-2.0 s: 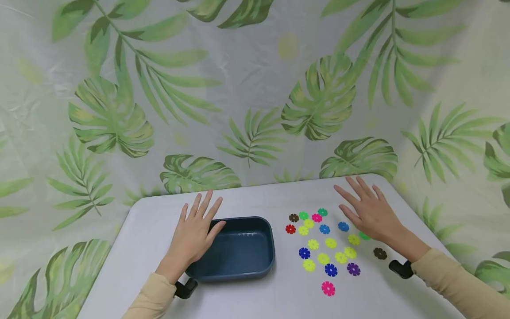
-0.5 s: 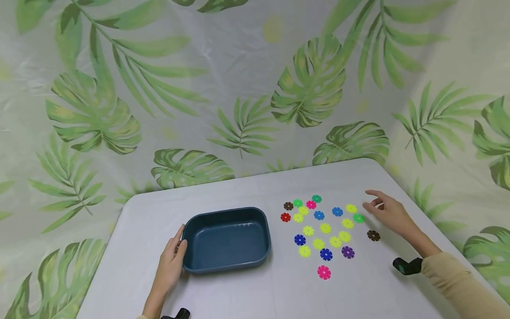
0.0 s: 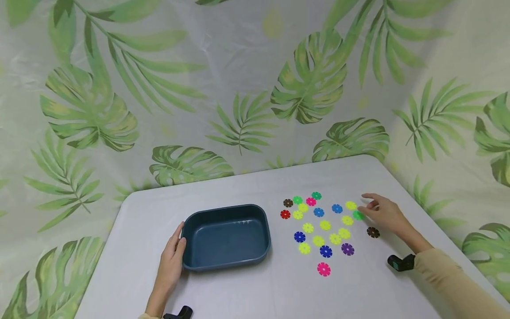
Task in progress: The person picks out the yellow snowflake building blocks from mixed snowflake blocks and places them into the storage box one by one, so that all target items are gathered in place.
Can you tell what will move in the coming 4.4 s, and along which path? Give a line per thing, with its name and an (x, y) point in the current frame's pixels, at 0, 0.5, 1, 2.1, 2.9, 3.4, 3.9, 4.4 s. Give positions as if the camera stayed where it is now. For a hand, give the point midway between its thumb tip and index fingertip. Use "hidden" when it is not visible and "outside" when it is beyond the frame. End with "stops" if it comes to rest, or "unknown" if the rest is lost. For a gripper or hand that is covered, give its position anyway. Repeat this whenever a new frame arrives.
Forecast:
yellow snowflake block: (351, 206) (351, 206) (350, 205) (349, 204) (294, 190) (258, 196) (224, 213) (209, 221)
right hand: (362, 201) (354, 204) (353, 205) (351, 205) (297, 191) (261, 197) (228, 212) (213, 220)

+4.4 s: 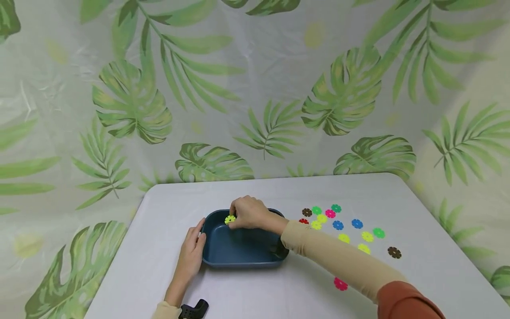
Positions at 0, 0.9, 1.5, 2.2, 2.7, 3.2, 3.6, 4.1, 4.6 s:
yellow snowflake block: (230, 220) (220, 228) (218, 231) stops
right hand: (234, 220) (224, 230) (224, 232) (224, 233) (228, 220) (283, 194) (344, 201) (372, 227) (372, 238)

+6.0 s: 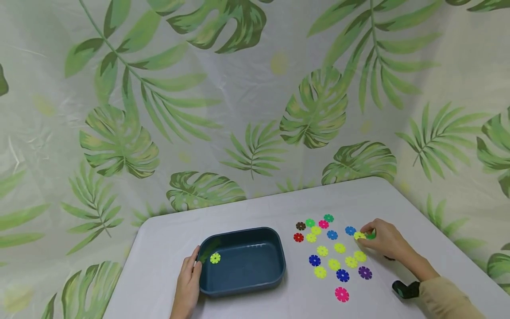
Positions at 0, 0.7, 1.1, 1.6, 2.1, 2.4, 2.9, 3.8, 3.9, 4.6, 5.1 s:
yellow snowflake block: (359, 236) (333, 220) (311, 215) (283, 215) (255, 228) (242, 233) (229, 242) (226, 252) stops
right hand: (361, 237) (335, 221) (313, 216) (286, 216) (258, 227) (245, 232) (233, 242) (231, 251) stops

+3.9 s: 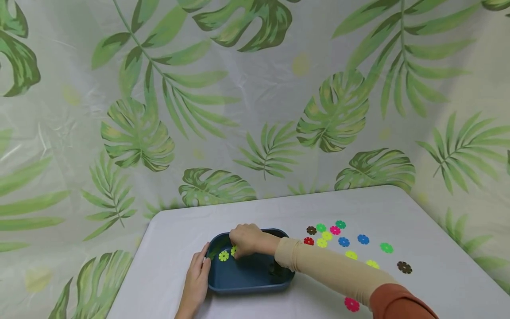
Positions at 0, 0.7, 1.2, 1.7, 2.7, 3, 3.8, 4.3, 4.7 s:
right hand: (240, 252) (240, 254) (240, 254) (241, 254) (323, 221) (350, 233) (357, 258) stops

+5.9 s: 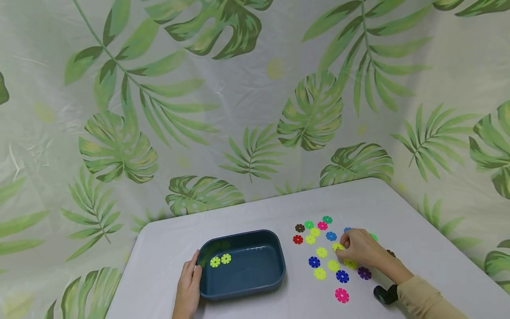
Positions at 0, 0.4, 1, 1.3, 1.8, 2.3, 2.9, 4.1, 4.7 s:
yellow snowflake block: (338, 247) (326, 236) (283, 225) (266, 230) (244, 242) (235, 250) (233, 253) stops
right hand: (341, 248) (330, 237) (288, 226) (271, 230) (249, 242) (241, 250) (240, 254) stops

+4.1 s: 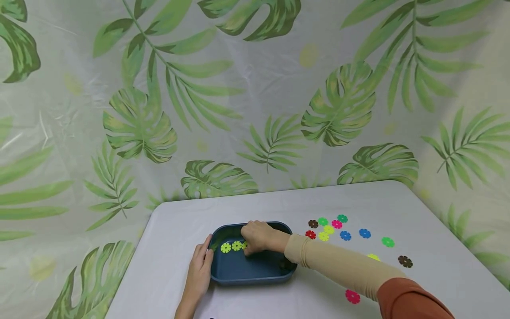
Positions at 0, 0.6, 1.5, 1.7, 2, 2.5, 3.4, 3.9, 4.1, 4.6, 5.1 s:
yellow snowflake block: hidden hidden (375, 259) (375, 259) (375, 259) (375, 259) (375, 259) (354, 237) (333, 232) (291, 232) (268, 236)
right hand: (252, 246) (253, 245) (344, 214) (365, 229) (381, 251) (377, 262) (377, 261) (357, 238) (339, 233) (296, 233) (273, 237)

